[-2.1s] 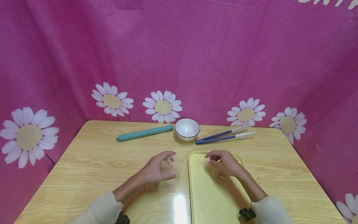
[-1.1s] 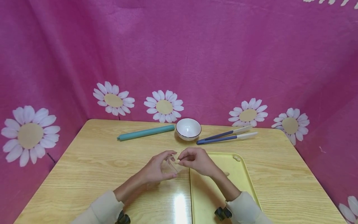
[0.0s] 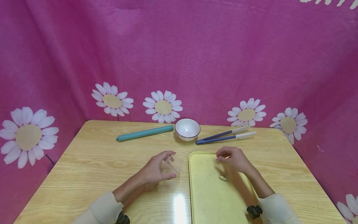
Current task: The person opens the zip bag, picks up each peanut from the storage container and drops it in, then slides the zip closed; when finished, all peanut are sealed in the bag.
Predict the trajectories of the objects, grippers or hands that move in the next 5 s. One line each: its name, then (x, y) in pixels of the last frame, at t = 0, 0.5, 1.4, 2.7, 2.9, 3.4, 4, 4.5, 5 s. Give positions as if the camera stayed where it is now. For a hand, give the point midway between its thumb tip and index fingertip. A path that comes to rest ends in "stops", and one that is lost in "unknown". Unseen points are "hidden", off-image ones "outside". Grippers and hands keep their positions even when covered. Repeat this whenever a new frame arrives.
peanut in shell: (235, 158) (235, 158) (235, 159) (191, 155) (180, 160) (175, 163) hidden hidden hidden
right hand: (218, 155) (232, 154) (235, 157) (194, 154) (186, 157) (179, 160) (206, 161) (221, 167) (224, 171)

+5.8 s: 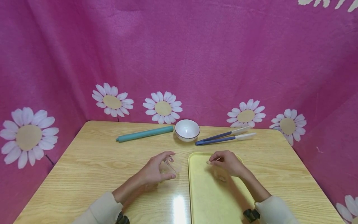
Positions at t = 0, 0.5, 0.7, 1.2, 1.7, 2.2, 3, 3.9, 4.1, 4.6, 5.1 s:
small tan peanut in shell: (209, 162) (189, 160) (181, 162) (176, 162) hidden hidden hidden hidden hidden hidden hidden
pale peanut in shell: (222, 179) (222, 179) (222, 179) (222, 179) (222, 179) (222, 179) (222, 178) (195, 160) (186, 159) (173, 161) hidden
right hand: (212, 160) (192, 158) (185, 158) (179, 159) (195, 160) (214, 167) (223, 176) (197, 158) (189, 156) (178, 160) (180, 165)

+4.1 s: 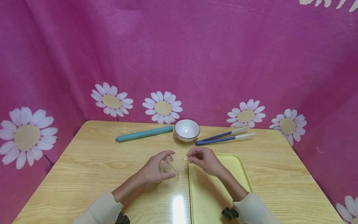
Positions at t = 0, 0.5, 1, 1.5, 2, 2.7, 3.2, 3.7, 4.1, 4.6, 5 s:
clear zip bag: (166, 170) (166, 170) (167, 170) (167, 171) (168, 178) (171, 175) stops
pale peanut in shell: (186, 159) (173, 162) hidden hidden hidden hidden hidden hidden hidden hidden hidden
left hand: (177, 160) (177, 160) (177, 160) (176, 160) (170, 155) (166, 157) (166, 157) (166, 156) (167, 157) (171, 159) (174, 160)
right hand: (189, 157) (178, 160) (180, 165) (179, 169) (185, 163) (187, 160) (186, 158) (186, 157) (182, 158) (179, 159) (177, 161)

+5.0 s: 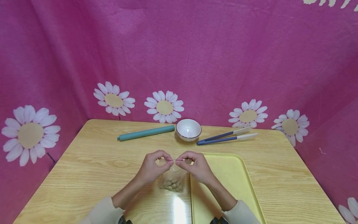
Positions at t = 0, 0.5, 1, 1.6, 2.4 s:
left hand: (176, 159) (177, 160) (169, 159) (165, 161) (162, 157)
right hand: (178, 160) (178, 161) (187, 160) (189, 163) (188, 158)

